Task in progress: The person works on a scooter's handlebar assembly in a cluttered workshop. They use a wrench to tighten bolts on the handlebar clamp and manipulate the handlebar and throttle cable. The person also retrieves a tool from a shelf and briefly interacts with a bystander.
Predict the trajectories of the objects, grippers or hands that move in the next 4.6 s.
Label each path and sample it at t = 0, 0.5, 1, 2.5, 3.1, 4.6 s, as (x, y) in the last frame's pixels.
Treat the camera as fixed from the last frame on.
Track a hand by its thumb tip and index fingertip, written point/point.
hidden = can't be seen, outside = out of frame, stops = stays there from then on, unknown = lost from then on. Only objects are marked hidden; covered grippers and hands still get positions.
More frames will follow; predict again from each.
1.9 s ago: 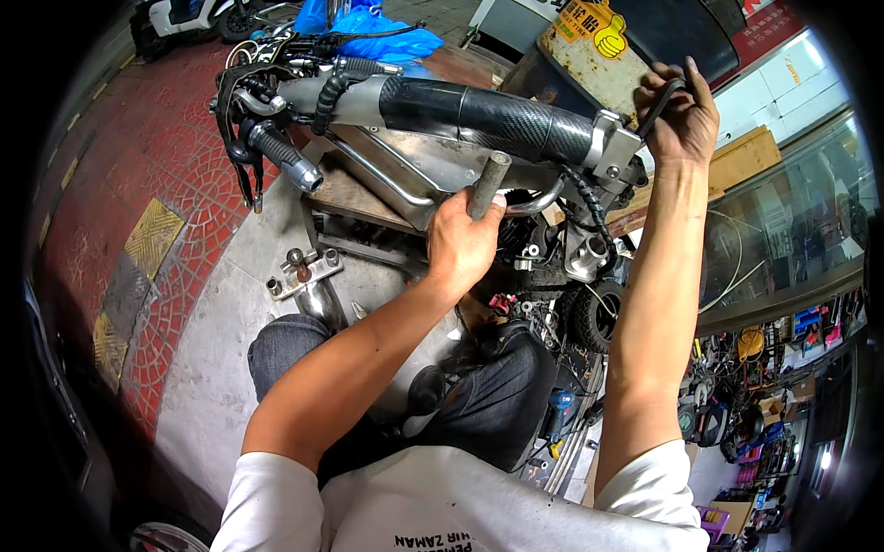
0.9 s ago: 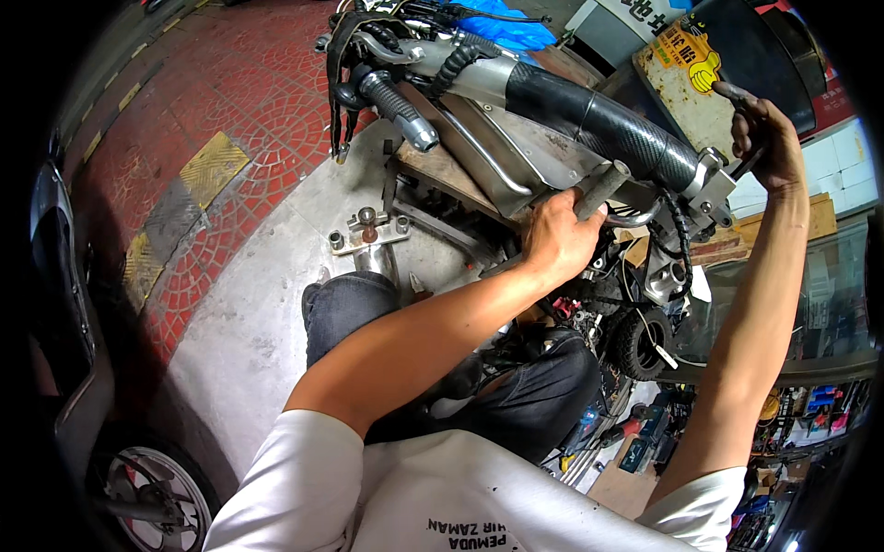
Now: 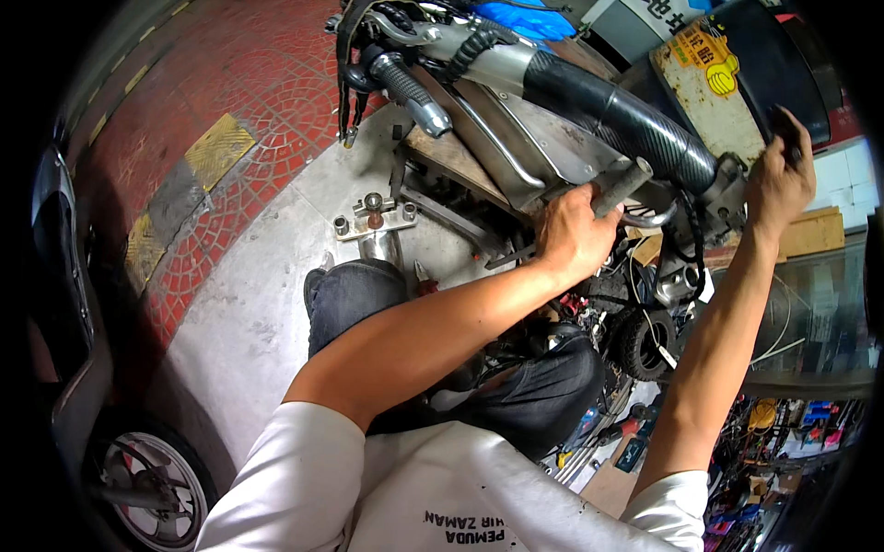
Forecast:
dark L-shaped hex key: (778, 149) (771, 165) (777, 181) (781, 179) (772, 172) (791, 166)
long grey metal pipe: (591, 214) (596, 210) (602, 214) (609, 210) (590, 214) (579, 208)
left hand: (617, 201)/(603, 195) (618, 206)/(605, 202) (623, 208)/(610, 203) (625, 212)/(608, 208) (616, 203)/(603, 205) (611, 204)/(597, 219)
right hand: (780, 132)/(777, 110) (764, 106)/(761, 106) (811, 151)/(802, 148) (813, 145)/(807, 156) (792, 131)/(788, 119) (791, 147)/(793, 129)

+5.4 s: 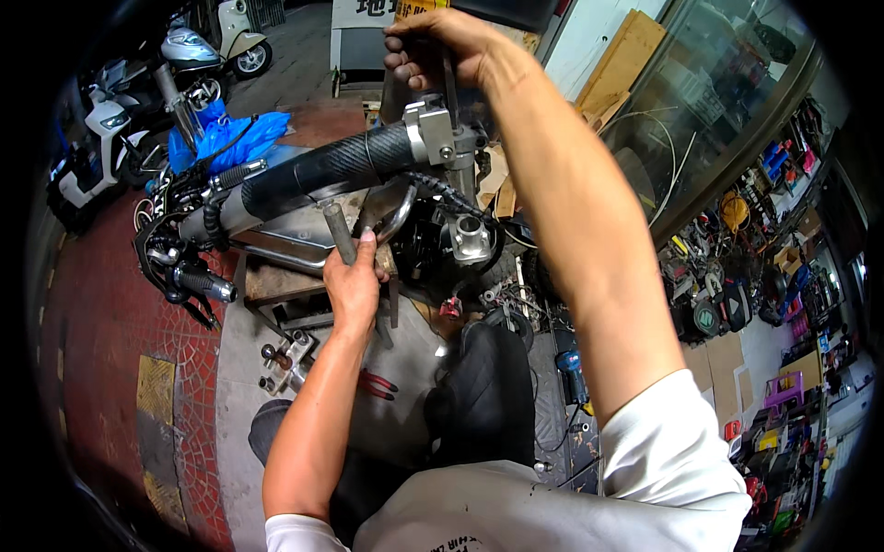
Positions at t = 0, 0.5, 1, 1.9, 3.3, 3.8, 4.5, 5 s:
dark L-shaped hex key: (449, 80) (451, 73) (458, 78) (451, 56) (455, 79) (456, 68) (451, 64) (441, 52)
right hand: (383, 32)/(387, 48) (450, 19)/(442, 19) (452, 41)/(420, 29) (433, 6)/(434, 17) (417, 44)/(432, 47) (376, 29)/(407, 44) (464, 16)/(439, 3) (419, 54)/(404, 29)

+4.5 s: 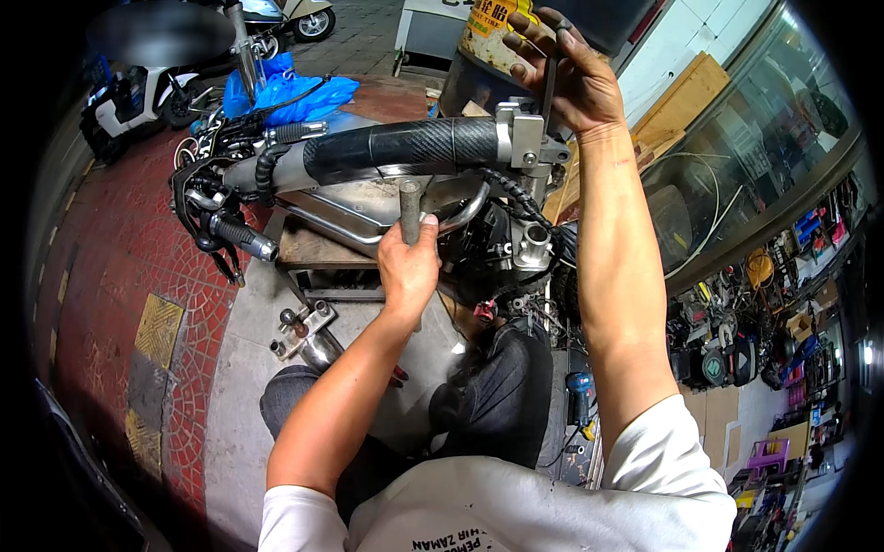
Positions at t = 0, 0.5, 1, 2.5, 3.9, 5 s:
dark L-shaped hex key: (550, 76) (547, 62) (545, 95) (550, 98) (530, 56) (536, 83)
right hand: (573, 34)/(548, 12) (525, 59)/(514, 30) (510, 37)/(527, 35) (527, 58)/(521, 54) (548, 70)/(541, 55) (500, 5)/(505, 19)

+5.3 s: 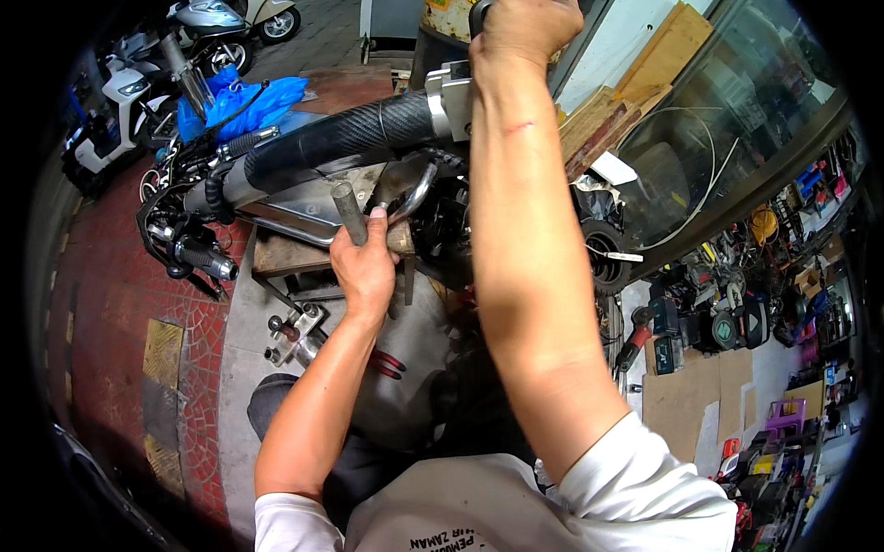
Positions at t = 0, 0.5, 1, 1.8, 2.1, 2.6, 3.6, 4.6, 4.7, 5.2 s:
dark L-shaped hex key: (478, 17) (482, 47) (439, 27) (482, 37) (482, 37) (469, 42) (479, 67) outside outside (518, 61)
long grey metal pipe: (358, 237) (360, 234) (368, 240) (376, 207) (588, 180) (613, 328) (586, 305) (615, 327) (618, 320) (632, 323)
left hand: (378, 209)/(381, 228) (380, 207)/(386, 226) (380, 212)/(384, 228) (444, 155)/(439, 196) outside/(422, 13) (476, 7)/(421, 13) (488, 24)/(440, 30) outside outside (498, 68)/(482, 66)
right hand: outside outside (396, 8)/(431, 15) (408, 329)/(418, 296) (559, 294)/(552, 291) (593, 368)/(590, 370) (573, 351)/(577, 354) (596, 369)/(597, 367) (596, 364)/(594, 366) (603, 353)/(600, 359)

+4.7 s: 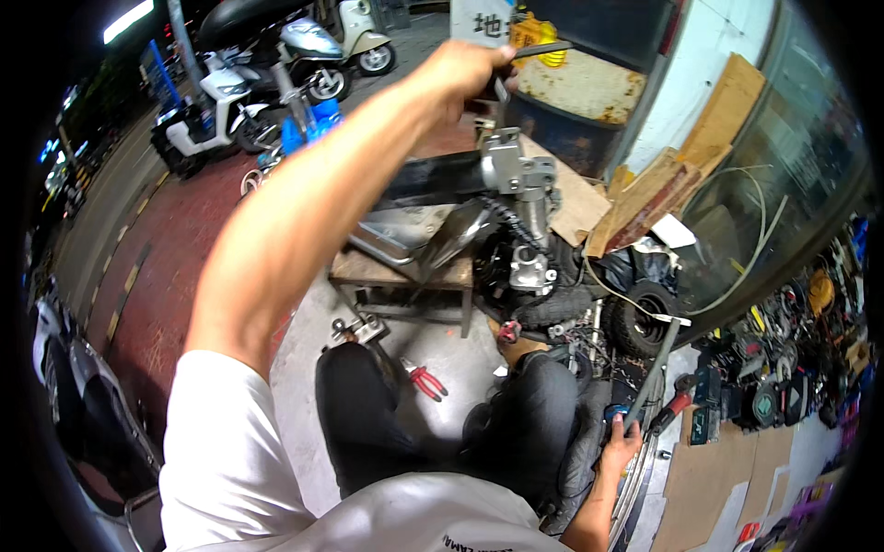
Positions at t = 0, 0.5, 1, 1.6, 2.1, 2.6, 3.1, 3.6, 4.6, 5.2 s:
dark L-shaped hex key: (518, 55) (561, 126) (559, 116) (588, 119) (563, 186) (546, 212) (544, 216) (536, 222) (555, 104) (538, 120)
long grey metal pipe: (651, 377) (663, 381) (664, 379) (660, 168) (623, 157) (614, 139) (614, 143) (604, 143) (593, 136) (582, 66)
left hand: (520, 49)/(520, 69) (544, 132)/(534, 129) (553, 117)/(544, 112) (560, 128)/(560, 121) (301, 136)/(290, 135) (265, 171)/(262, 163) (269, 168)/(269, 158) (278, 160)/(283, 155) (444, 116)/(443, 119) (523, 127)/(516, 127)
right hand: (621, 416)/(620, 419) (631, 407)/(627, 413) (638, 398)/(632, 409) (686, 165)/(655, 150) (609, 135)/(589, 142) (589, 157)/(572, 168) (578, 166)/(563, 169) (568, 169)/(556, 180) (601, 70)/(586, 86) (560, 95)/(555, 108)

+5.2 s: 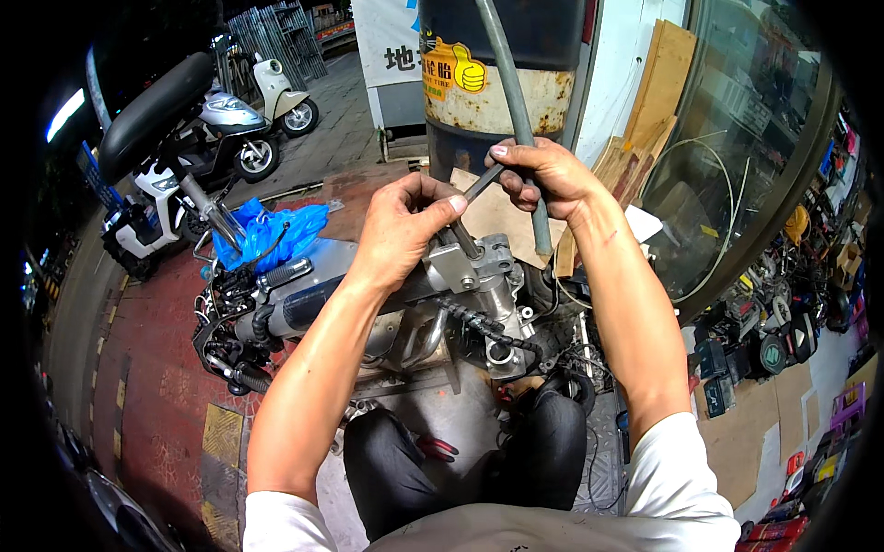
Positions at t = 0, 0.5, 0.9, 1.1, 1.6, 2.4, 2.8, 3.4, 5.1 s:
dark L-shaped hex key: (478, 186) (474, 184) (478, 188) (479, 189) (471, 194) (494, 201) (508, 203) (515, 202) (445, 235)
long grey metal pipe: (514, 103) (478, 103) (490, 106) (484, 110) (480, 114) (508, 89) (648, 195) (674, 170) (625, 330)
left hand: (463, 204)/(454, 201) (475, 210)/(456, 201) (477, 216)/(458, 210) (479, 217)/(460, 211) (494, 266)/(448, 197) (491, 264)/(471, 204) (491, 220)/(474, 215) (486, 224)/(475, 219) (491, 266)/(439, 217)
right hand: (496, 147)/(493, 162) (476, 152)/(483, 161) (480, 157)/(488, 163) (480, 160)/(490, 168) (477, 158)/(492, 174) (543, 176)/(553, 179) (695, 169)/(698, 189) (719, 134)/(730, 153) (681, 502)/(733, 406)

